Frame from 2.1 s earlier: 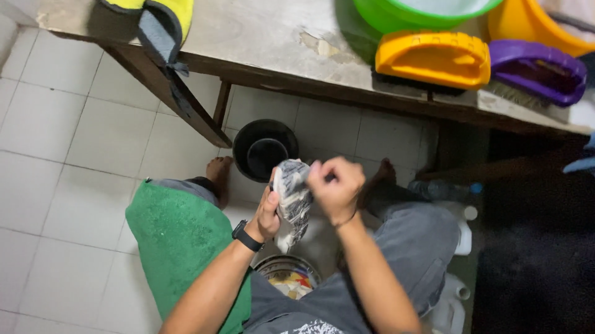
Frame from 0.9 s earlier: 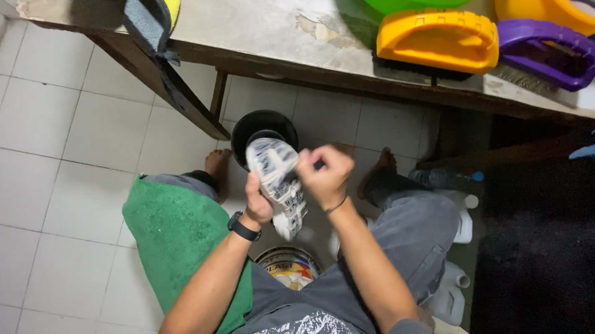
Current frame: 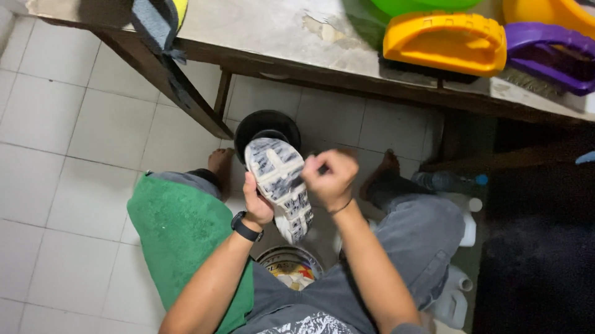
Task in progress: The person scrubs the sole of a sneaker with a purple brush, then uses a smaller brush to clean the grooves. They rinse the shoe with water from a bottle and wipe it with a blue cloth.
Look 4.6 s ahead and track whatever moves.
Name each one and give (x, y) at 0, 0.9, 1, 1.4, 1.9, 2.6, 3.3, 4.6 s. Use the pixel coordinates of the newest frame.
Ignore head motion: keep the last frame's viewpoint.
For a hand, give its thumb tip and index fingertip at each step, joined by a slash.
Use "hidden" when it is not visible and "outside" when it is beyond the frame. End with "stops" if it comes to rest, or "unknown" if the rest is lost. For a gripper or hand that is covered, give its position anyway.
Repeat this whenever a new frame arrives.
black and white sneaker: (280, 188) (251, 179) (248, 179) (232, 178) (220, 176) (224, 181) (268, 187) (261, 154)
small black brush: (318, 171) (303, 187) (300, 189) (304, 190) (310, 193) (320, 203) outside hidden
left hand: (247, 176)/(267, 153) (211, 183)/(215, 152) (211, 183)/(216, 156) (194, 191)/(189, 158) (172, 189)/(162, 166) (165, 197)/(163, 172) (235, 165)/(252, 152) (264, 166)/(261, 169)
right hand: (310, 155)/(316, 170) (288, 172)/(301, 186) (293, 173)/(305, 186) (288, 179)/(303, 191) (294, 180)/(307, 195) (307, 188)/(315, 202) outside (276, 197)/(277, 191)

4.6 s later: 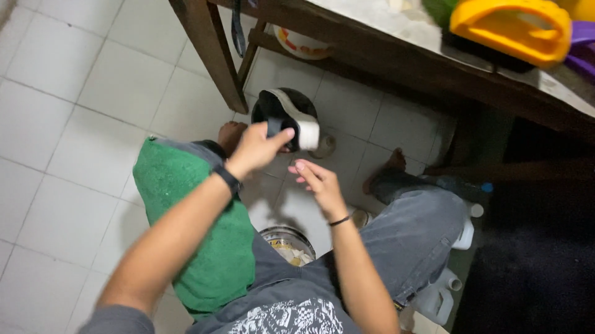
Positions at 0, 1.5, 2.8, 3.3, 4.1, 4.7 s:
left hand: (291, 133)/(286, 136) (298, 111)/(271, 91) (298, 104)/(274, 93) (297, 104)/(278, 97) (303, 99)/(275, 88) (302, 93)/(276, 91)
right hand: (298, 165)/(297, 161) (324, 162)/(331, 126) (304, 155)/(320, 134) (306, 153)/(321, 133) (306, 153)/(323, 135) (310, 150)/(328, 131)

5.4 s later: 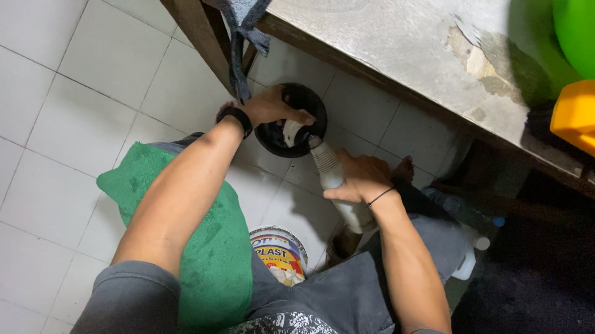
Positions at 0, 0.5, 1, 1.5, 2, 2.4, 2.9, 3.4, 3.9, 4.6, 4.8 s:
black and white sneaker: (295, 123) (295, 123) (291, 114) (290, 112) (289, 112) (298, 112) (310, 107) (351, 161) (352, 173) (348, 162) (334, 157)
clear plastic water bottle: (337, 184) (339, 184) (335, 181) (337, 182) (333, 175) (323, 159) (330, 146) (341, 172) stops
blue cloth: hidden hidden hidden hidden hidden hidden hidden outside outside (473, 221) (384, 196)
left hand: (314, 120)/(303, 104) (308, 104)/(290, 98) (307, 96)/(291, 91) (299, 92)/(282, 79) (304, 98)/(278, 69) (323, 121)/(290, 91) (321, 121)/(303, 83) (368, 187)/(335, 118) (349, 179)/(338, 158) (345, 165)/(334, 145) (346, 178)/(335, 154)
right hand: (315, 190)/(338, 164) (319, 190)/(340, 161) (317, 190)/(337, 165) (325, 194)/(337, 159) (320, 188)/(334, 153) (309, 161)/(337, 147) (320, 152)/(346, 141) outside outside (512, 214)/(480, 200) (372, 226)/(392, 154)

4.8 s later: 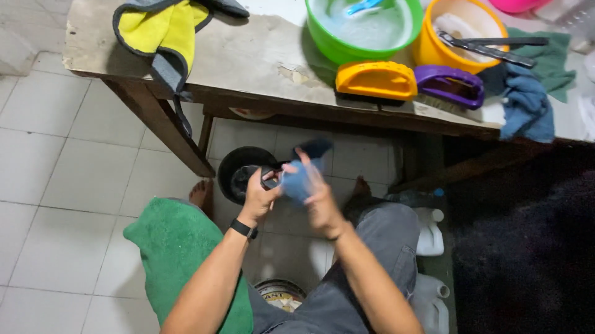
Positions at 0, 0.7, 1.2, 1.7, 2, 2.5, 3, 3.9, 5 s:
black and white sneaker: (276, 176) (289, 178) (290, 183) (282, 188) (280, 174) (281, 178) (265, 164) (272, 190) (296, 230)
blue cloth: (302, 174) (322, 174) (294, 197) (312, 172) (277, 194) (326, 174) (286, 214) (291, 199) (328, 195)
left hand: (289, 187)/(277, 175) (287, 185)/(267, 182) (294, 205)/(275, 190) (280, 199)/(259, 184) (263, 189)/(250, 185) (253, 194)/(245, 178) (253, 190)/(237, 174) (279, 181)/(270, 167) (302, 223)/(307, 226)
right hand: (296, 190)/(298, 149) (339, 165)/(325, 180) (294, 211)/(296, 198) (317, 171)/(321, 160) (260, 218)/(265, 208) (342, 168)/(339, 175) (290, 198)/(293, 209) (276, 202)/(292, 211) (312, 179)/(312, 172)

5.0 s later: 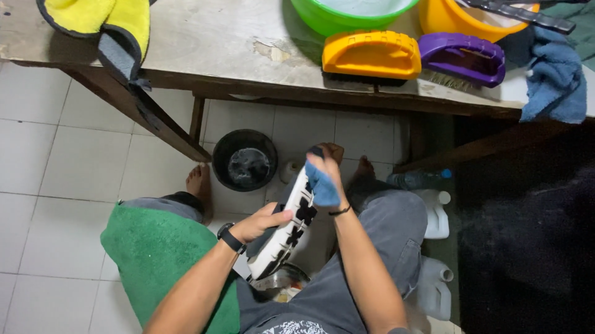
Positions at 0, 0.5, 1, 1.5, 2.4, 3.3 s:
black and white sneaker: (286, 221) (275, 228) (272, 196) (276, 195) (259, 192) (264, 196)
blue cloth: (322, 181) (296, 185) (325, 168) (312, 171) (294, 196) (313, 190)
left hand: (292, 214)/(298, 215) (294, 204)/(287, 216) (253, 178)/(288, 183) (269, 188)/(287, 183) (237, 168)/(254, 189) (251, 173)/(272, 176)
right hand: (303, 164)/(304, 156) (305, 157)/(299, 165) (335, 140)/(334, 162) (308, 147)/(312, 144) (291, 194)/(295, 219) (321, 193)/(307, 185)

